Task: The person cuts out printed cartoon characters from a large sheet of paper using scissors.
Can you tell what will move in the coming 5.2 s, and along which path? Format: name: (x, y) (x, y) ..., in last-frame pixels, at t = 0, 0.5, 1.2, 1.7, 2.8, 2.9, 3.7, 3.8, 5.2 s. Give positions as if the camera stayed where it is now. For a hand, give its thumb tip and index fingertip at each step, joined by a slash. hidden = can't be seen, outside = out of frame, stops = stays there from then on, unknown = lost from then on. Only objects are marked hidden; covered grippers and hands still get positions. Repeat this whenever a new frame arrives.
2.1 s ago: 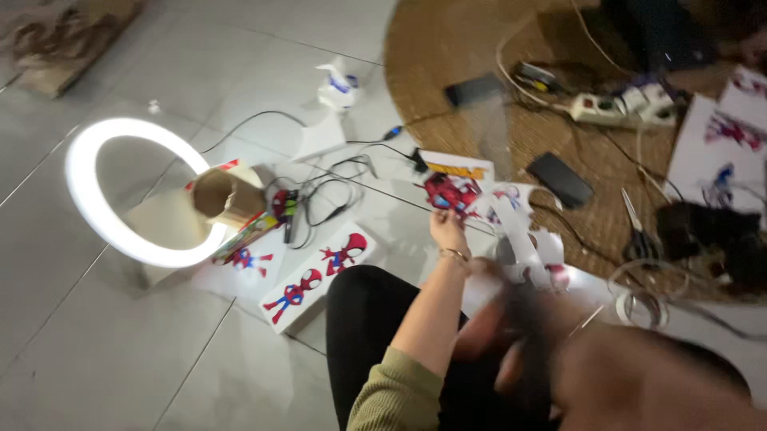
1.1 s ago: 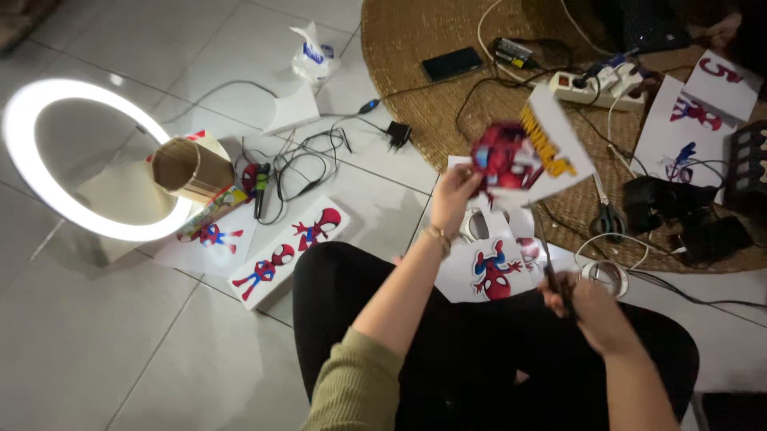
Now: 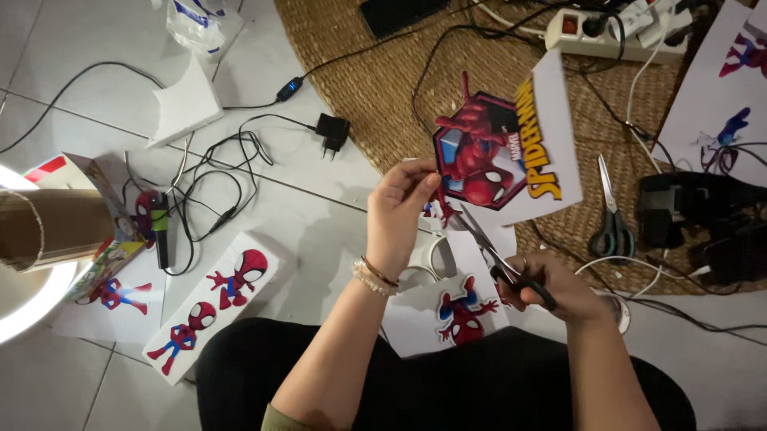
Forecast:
Spider-Man logo printout: (503, 146) (503, 150) (424, 120) (455, 147) (523, 179) (526, 178) (448, 124) (468, 121) (554, 149)
black-handled scissors: (501, 263) (493, 251) (498, 254) (622, 206) (595, 205) (594, 207) (541, 243) (533, 253) (515, 268)
left hand: (435, 176)/(433, 162) (447, 182)/(446, 169) (377, 164)/(377, 157) (409, 174)/(413, 164) (456, 193)/(458, 177) (460, 197)/(459, 177) (403, 164)/(400, 157) (410, 163)/(404, 154) (458, 195)/(455, 181)
right hand: (519, 299)/(505, 296) (526, 286)/(503, 283) (518, 277)/(508, 290) (597, 203)/(579, 206) (557, 217)/(581, 217) (558, 219)/(587, 223) (527, 254)/(543, 252) (511, 272)/(535, 272) (528, 313)/(520, 308)

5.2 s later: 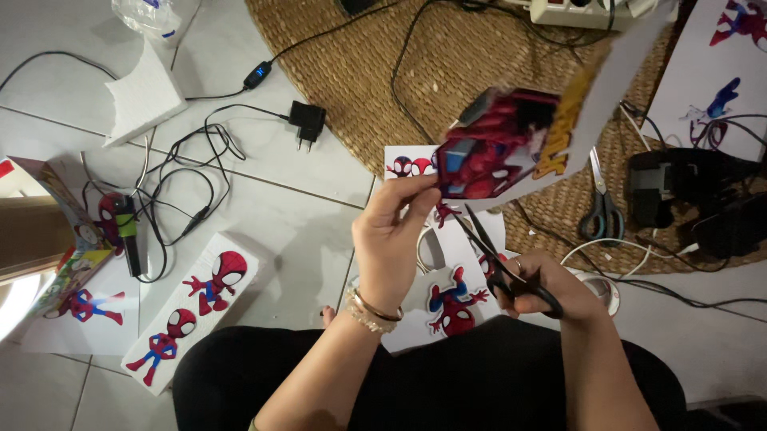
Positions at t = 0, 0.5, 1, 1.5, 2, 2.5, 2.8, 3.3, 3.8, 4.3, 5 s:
Spider-Man logo printout: (533, 138) (560, 172) (512, 142) (404, 125) (507, 171) (520, 184) (531, 179) (574, 182) (588, 184) (574, 201) (512, 216)
black-handled scissors: (497, 263) (499, 261) (491, 257) (520, 196) (610, 197) (606, 195) (628, 189) (677, 254) (679, 261) (689, 291) (492, 275)
left hand: (433, 190)/(430, 176) (457, 205)/(456, 188) (434, 190)/(431, 177) (376, 159)/(370, 151) (445, 184)/(444, 171) (453, 186)/(453, 171) (464, 192)/(455, 174) (470, 198)/(465, 194) (466, 203)/(466, 199) (453, 206)/(461, 206) (432, 199)/(434, 199)
right hand: (511, 311)/(504, 303) (505, 306)/(504, 299) (503, 289)/(493, 300) (516, 210)/(492, 226) (552, 187)/(572, 180) (548, 202)/(582, 195) (570, 196)/(616, 199) (612, 220)/(652, 232) (626, 214)/(669, 231) (635, 271)/(719, 266) (492, 339)/(484, 321)

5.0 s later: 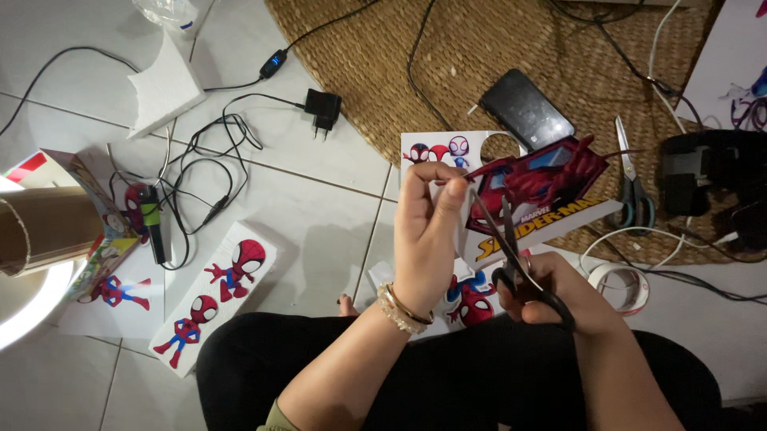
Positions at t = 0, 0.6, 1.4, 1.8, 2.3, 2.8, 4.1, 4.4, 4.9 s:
Spider-Man logo printout: (539, 198) (572, 226) (563, 237) (566, 236) (568, 237) (569, 238) (589, 239) (592, 227) (565, 176)
left hand: (454, 181)/(457, 181) (500, 210)/(488, 211) (511, 222)/(503, 225) (513, 223)/(503, 226) (512, 221)/(504, 224) (513, 224)/(506, 225) (498, 229)/(488, 233) (500, 227)/(494, 231) (484, 221)/(479, 200)
right hand: (515, 325)/(507, 307) (535, 318)/(522, 305) (547, 322)/(520, 303) (540, 322)/(521, 307) (530, 323)/(531, 310) (537, 326)/(526, 307) (506, 321)/(515, 305) (512, 320)/(517, 301) (500, 305)/(516, 301)

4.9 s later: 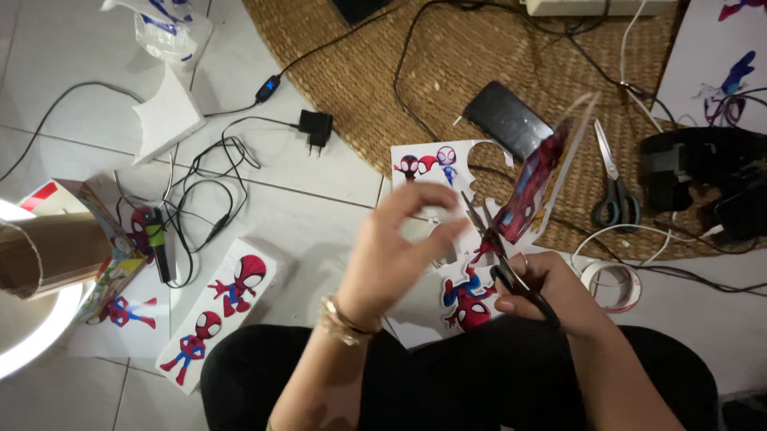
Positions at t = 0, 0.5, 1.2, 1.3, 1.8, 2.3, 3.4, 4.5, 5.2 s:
Spider-Man logo printout: (542, 180) (469, 220) (485, 216) (492, 215) (490, 198) (498, 176) (499, 173) (478, 146) (472, 184)
black-handled scissors: (501, 259) (476, 304) (483, 306) (485, 306) (480, 293) (484, 283) (483, 285) (519, 280) (555, 274)
left hand: (460, 223)/(456, 205) (434, 226)/(440, 195) (445, 220)/(446, 194) (446, 218)/(447, 193) (437, 211)/(432, 181) (433, 205)/(424, 178) (432, 204)/(420, 176) (447, 217)/(422, 235) (484, 250)/(467, 254)
right hand: (489, 306)/(505, 301) (473, 338)/(502, 327) (484, 348)/(506, 338) (490, 349)/(500, 338) (485, 346)/(499, 336) (484, 335)/(498, 331) (481, 338)/(497, 334) (504, 318)/(521, 316) (533, 323)/(537, 313)

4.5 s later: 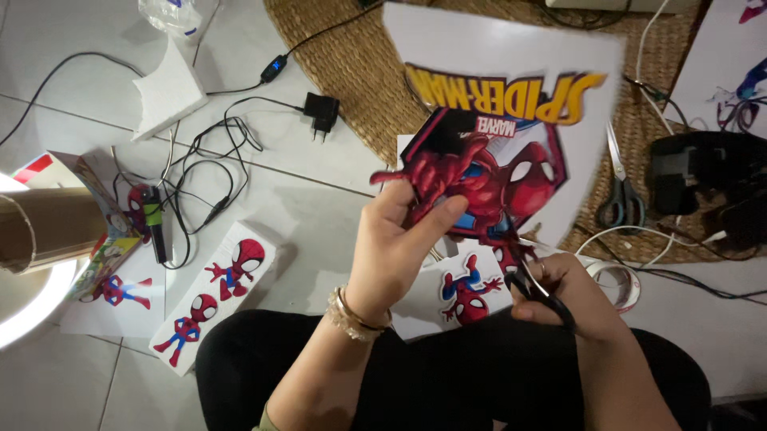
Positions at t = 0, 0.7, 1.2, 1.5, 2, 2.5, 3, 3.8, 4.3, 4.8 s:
Spider-Man logo printout: (497, 132) (489, 170) (507, 170) (500, 172) (499, 172) (497, 165) (495, 171) (492, 171) (487, 174) (486, 175)
black-handled scissors: (525, 273) (563, 269) (568, 268) (570, 264) (570, 257) stops
left hand: (460, 204)/(433, 222) (497, 239)/(479, 243) (495, 237)/(480, 232) (501, 238)/(491, 222) (507, 234)/(494, 225) (505, 234)/(494, 227) (511, 241)/(498, 239) (509, 240)/(499, 238) (509, 239)/(500, 236) (506, 241)/(495, 244)
right hand: (507, 310)/(524, 310) (538, 317)/(542, 307) (552, 319)/(558, 306) (556, 316)/(544, 305) (553, 299)/(547, 305) (555, 303)/(552, 306) (554, 302)/(540, 309) (549, 301)/(544, 315) (546, 299)/(552, 316) (541, 298)/(555, 315)

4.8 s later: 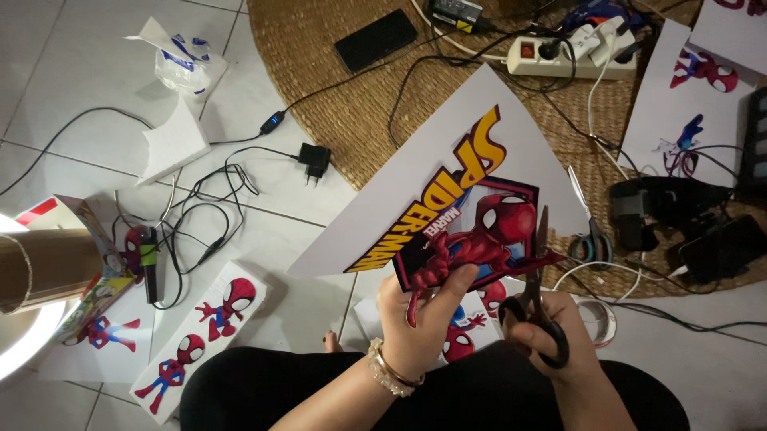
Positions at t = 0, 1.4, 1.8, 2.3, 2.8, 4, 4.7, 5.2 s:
Spider-Man logo printout: (453, 213) (455, 209) (454, 210) (455, 210) (452, 208) (456, 201) (481, 210) (483, 212)
black-handled scissors: (533, 287) (531, 288) (531, 287) (532, 287) (531, 286) (533, 286) (555, 283) (555, 283)
left hand: (472, 269)/(464, 273) (471, 267)/(464, 268) (472, 269)/(464, 270) (472, 271)/(465, 271) (473, 270)/(465, 278) (467, 266)/(458, 272) (486, 280)/(477, 278) (489, 282)/(489, 274)
right hand: (511, 324)/(527, 342) (506, 319)/(520, 336) (506, 319)/(521, 337) (506, 320)/(519, 339) (505, 320)/(513, 341) (503, 313)/(529, 338) (528, 316)/(550, 334) (527, 313)/(544, 335)

